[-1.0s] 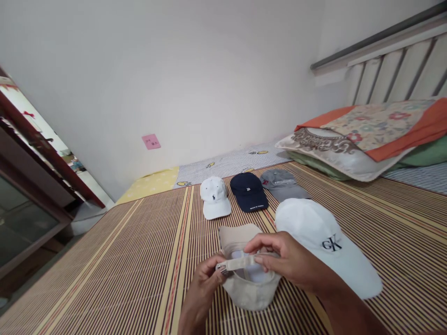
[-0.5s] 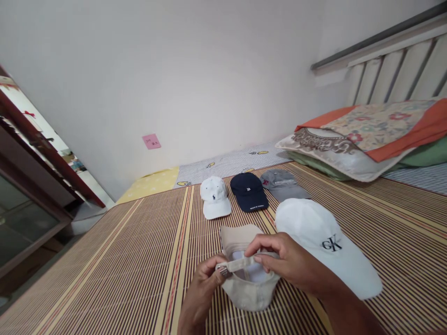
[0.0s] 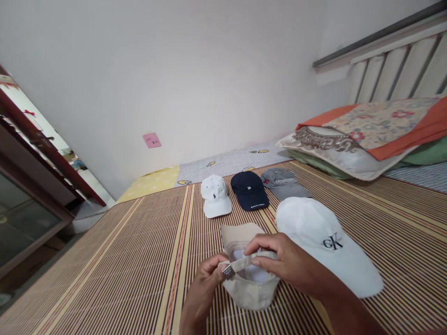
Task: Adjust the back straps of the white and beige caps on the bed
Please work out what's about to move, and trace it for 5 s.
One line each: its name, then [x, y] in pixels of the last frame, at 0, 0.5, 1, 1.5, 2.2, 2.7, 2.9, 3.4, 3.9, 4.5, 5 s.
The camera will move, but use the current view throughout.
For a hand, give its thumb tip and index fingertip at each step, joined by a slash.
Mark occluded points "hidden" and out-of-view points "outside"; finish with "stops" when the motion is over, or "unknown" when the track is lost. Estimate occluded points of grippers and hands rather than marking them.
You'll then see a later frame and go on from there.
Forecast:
left hand: [229, 264]/[230, 276] [229, 265]/[231, 281] [231, 264]/[231, 281] [232, 263]/[228, 280] [234, 261]/[236, 279] [236, 261]/[235, 278] [232, 261]/[231, 277] [234, 262]/[232, 277] [237, 264]/[235, 279] [241, 276]/[238, 267] [238, 273]/[234, 271]
right hand: [257, 260]/[246, 259] [257, 263]/[247, 264] [254, 266]/[245, 265] [249, 267]/[243, 264] [247, 269]/[252, 278] [246, 270]/[250, 279] [247, 264]/[246, 271] [252, 268]/[258, 277] [245, 276]/[249, 277] [245, 262]/[251, 269] [256, 261]/[255, 265]

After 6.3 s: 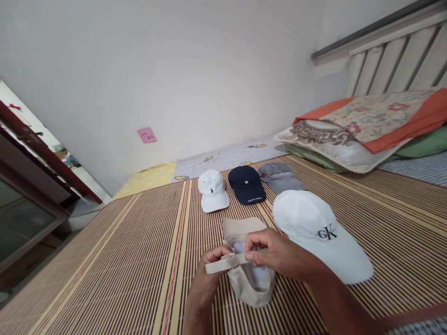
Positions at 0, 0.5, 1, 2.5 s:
left hand: [234, 256]/[234, 266] [234, 256]/[234, 270] [232, 252]/[233, 273] [242, 268]/[236, 275]
right hand: [248, 258]/[252, 264] [243, 264]/[245, 264] [240, 262]/[247, 265] [240, 265]/[242, 265]

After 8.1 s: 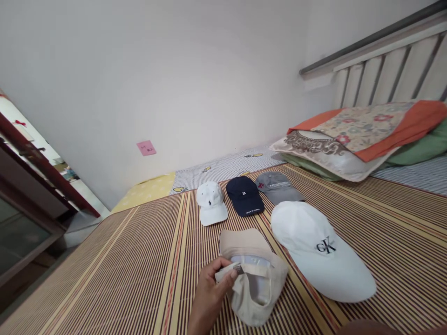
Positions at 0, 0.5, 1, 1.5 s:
beige baseball cap: [253, 275] [253, 272] [253, 273] [235, 294]
left hand: [237, 270]/[234, 276] [236, 269]/[233, 279] [236, 272]/[233, 281] [196, 286]/[198, 294]

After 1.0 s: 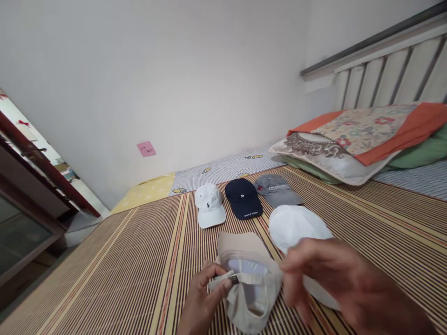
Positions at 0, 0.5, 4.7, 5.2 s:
beige baseball cap: [249, 280] [228, 303] [234, 283] [232, 283]
left hand: [231, 279]/[228, 288] [190, 294]/[192, 301] [194, 262]/[212, 252] [198, 259]/[215, 248]
right hand: outside/[269, 285] [257, 333]/[253, 301] unknown

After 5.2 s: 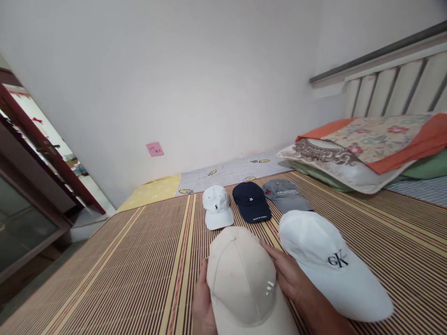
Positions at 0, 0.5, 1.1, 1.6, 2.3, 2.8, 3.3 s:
beige baseball cap: [246, 284] [251, 282] [253, 280] [252, 273] [256, 276] [257, 278] [257, 280]
left hand: [210, 258]/[228, 248] [213, 253]/[227, 249] [216, 257]/[219, 248] [219, 250]/[224, 236] [224, 252]/[228, 241] [223, 256]/[225, 247] [226, 262]/[228, 254]
right hand: [258, 240]/[251, 241] [265, 239]/[255, 239] [272, 237]/[268, 236] [271, 232]/[266, 232] [268, 241]/[265, 237] [268, 244]/[265, 239] [271, 243]/[268, 236]

